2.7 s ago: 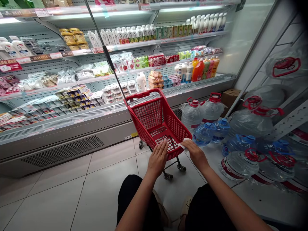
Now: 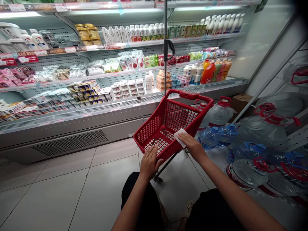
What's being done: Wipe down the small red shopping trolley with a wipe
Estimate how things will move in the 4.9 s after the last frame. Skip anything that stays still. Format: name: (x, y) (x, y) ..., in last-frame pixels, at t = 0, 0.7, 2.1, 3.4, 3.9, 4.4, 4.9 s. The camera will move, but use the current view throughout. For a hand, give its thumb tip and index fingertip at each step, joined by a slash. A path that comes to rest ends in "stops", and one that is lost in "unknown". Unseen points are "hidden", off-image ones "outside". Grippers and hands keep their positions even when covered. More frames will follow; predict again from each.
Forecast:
small red shopping trolley: (171, 128) (171, 129) (163, 133) (168, 130) (167, 127) (164, 127) (163, 127)
white wipe: (180, 136) (176, 141) (182, 137) (192, 128) (171, 142) (168, 141) (167, 144)
left hand: (162, 159)/(158, 145) (169, 157)/(163, 142) (182, 149)/(178, 135) (167, 156)/(166, 144) (168, 158)/(165, 144) (162, 159)/(161, 146) (162, 159)/(163, 146)
right hand: (187, 142)/(178, 135) (180, 147)/(172, 139) (186, 143)/(176, 135) (199, 134)/(188, 126) (178, 149)/(169, 141) (172, 147)/(164, 140) (171, 144)/(161, 139)

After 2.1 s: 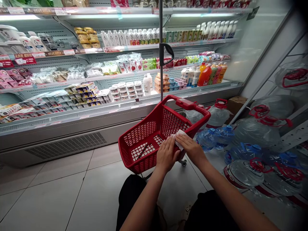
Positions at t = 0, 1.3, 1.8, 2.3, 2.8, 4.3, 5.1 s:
small red shopping trolley: (161, 135) (166, 131) (165, 129) (162, 128) stops
white wipe: (180, 138) (189, 130) (169, 143) (166, 142) (165, 146) (169, 145) (171, 142)
left hand: (179, 151)/(176, 137) (165, 158)/(164, 145) (166, 160)/(163, 145) (160, 161)/(159, 147) (160, 161)/(160, 147) (157, 163)/(159, 150) (157, 162)/(159, 150)
right hand: (184, 145)/(174, 137) (196, 136)/(185, 128) (175, 150)/(166, 143) (170, 148)/(162, 141) (169, 146)/(159, 141) (173, 144)/(163, 138) (177, 143)/(168, 137)

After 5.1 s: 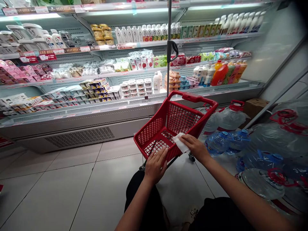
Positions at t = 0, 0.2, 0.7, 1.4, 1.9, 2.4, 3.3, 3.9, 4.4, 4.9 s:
small red shopping trolley: (173, 128) (173, 128) (173, 128) (173, 127) (177, 126) (179, 125) (174, 123) (177, 125) stops
white wipe: (180, 142) (173, 147) (182, 140) (176, 147) (178, 154) (172, 157) (176, 151) (186, 151) (198, 150) (205, 148)
left hand: (165, 161)/(168, 149) (165, 161)/(168, 149) (165, 161)/(168, 149) (169, 163)/(168, 147) (173, 165)/(173, 149) (168, 158)/(168, 148) (168, 158)/(169, 144) (180, 163)/(181, 147) (182, 159)/(180, 143) (178, 159)/(181, 148)
right hand: (187, 144)/(178, 137) (180, 150)/(171, 144) (188, 145)/(180, 137) (183, 150)/(174, 144) (185, 159)/(174, 154) (181, 162)/(170, 157) (182, 160)/(173, 151) (192, 163)/(183, 152) (203, 161)/(196, 147) (212, 159)/(204, 146)

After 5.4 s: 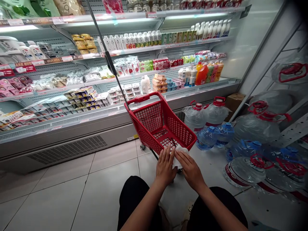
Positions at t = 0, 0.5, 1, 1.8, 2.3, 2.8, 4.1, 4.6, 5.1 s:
small red shopping trolley: (160, 128) (160, 129) (160, 132) (166, 132) (166, 134) (168, 131) stops
white wipe: (180, 156) (191, 150) (189, 157) (195, 144) (192, 142) (159, 140) (165, 143) (170, 145) (172, 145)
left hand: (175, 165)/(174, 149) (175, 159)/(175, 144) (166, 154)/(171, 141) (163, 151)/(166, 137) (161, 147)/(162, 133) (164, 145)/(158, 129) (167, 151)/(157, 134) (170, 151)/(161, 136) (168, 151)/(162, 137)
right hand: (185, 165)/(176, 153) (201, 160)/(192, 145) (191, 165)/(187, 151) (191, 152)/(190, 140) (189, 150)/(187, 138) (154, 150)/(149, 138) (159, 152)/(156, 140) (169, 152)/(165, 140) (170, 151)/(167, 139)

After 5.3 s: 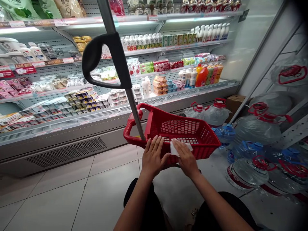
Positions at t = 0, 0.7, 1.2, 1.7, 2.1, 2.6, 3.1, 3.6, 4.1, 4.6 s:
small red shopping trolley: (172, 133) (169, 135) (170, 133) (171, 133) (170, 132) (168, 132) (166, 134) (164, 133) (163, 131) (163, 129)
white wipe: (180, 148) (198, 150) (190, 149) (183, 148) (184, 149) (194, 152) (198, 160) (195, 161) (189, 162) (180, 159)
left hand: (168, 153)/(164, 138) (175, 155)/(169, 140) (173, 154)/(170, 139) (174, 154)/(172, 140) (180, 156)/(175, 140) (177, 155)/(175, 141) (174, 155)/(173, 142) (172, 154)/(171, 142) (171, 155)/(171, 143) (172, 158)/(172, 146)
right hand: (179, 154)/(174, 142) (195, 155)/(192, 143) (188, 155)/(183, 142) (181, 154)/(177, 142) (179, 153)/(176, 141) (191, 157)/(187, 144) (198, 165)/(194, 151) (197, 169)/(191, 154) (189, 168)/(183, 153) (185, 173)/(177, 158)

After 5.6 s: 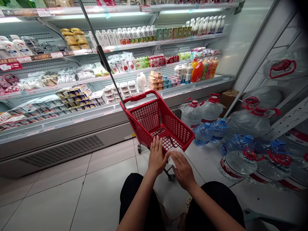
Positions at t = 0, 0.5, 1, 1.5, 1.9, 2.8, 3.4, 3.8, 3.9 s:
small red shopping trolley: (158, 124) (155, 127) (156, 127) (162, 125) (165, 128) stops
white wipe: (175, 155) (181, 147) (166, 159) (168, 160) (180, 160) (161, 160) (165, 149) (160, 147) (157, 148)
left hand: (169, 152)/(162, 139) (163, 155)/(158, 142) (151, 153)/(149, 142) (156, 158)/(157, 146) (157, 157)/(158, 146) (151, 159)/(154, 146) (154, 158)/(154, 146) (154, 156)/(151, 143) (154, 157)/(149, 144)
right hand: (172, 165)/(169, 153) (180, 154)/(175, 144) (168, 166)/(160, 155) (172, 170)/(163, 157) (181, 169)/(173, 158) (166, 167)/(156, 159) (169, 156)/(160, 148) (162, 155)/(155, 146) (161, 155)/(152, 147)

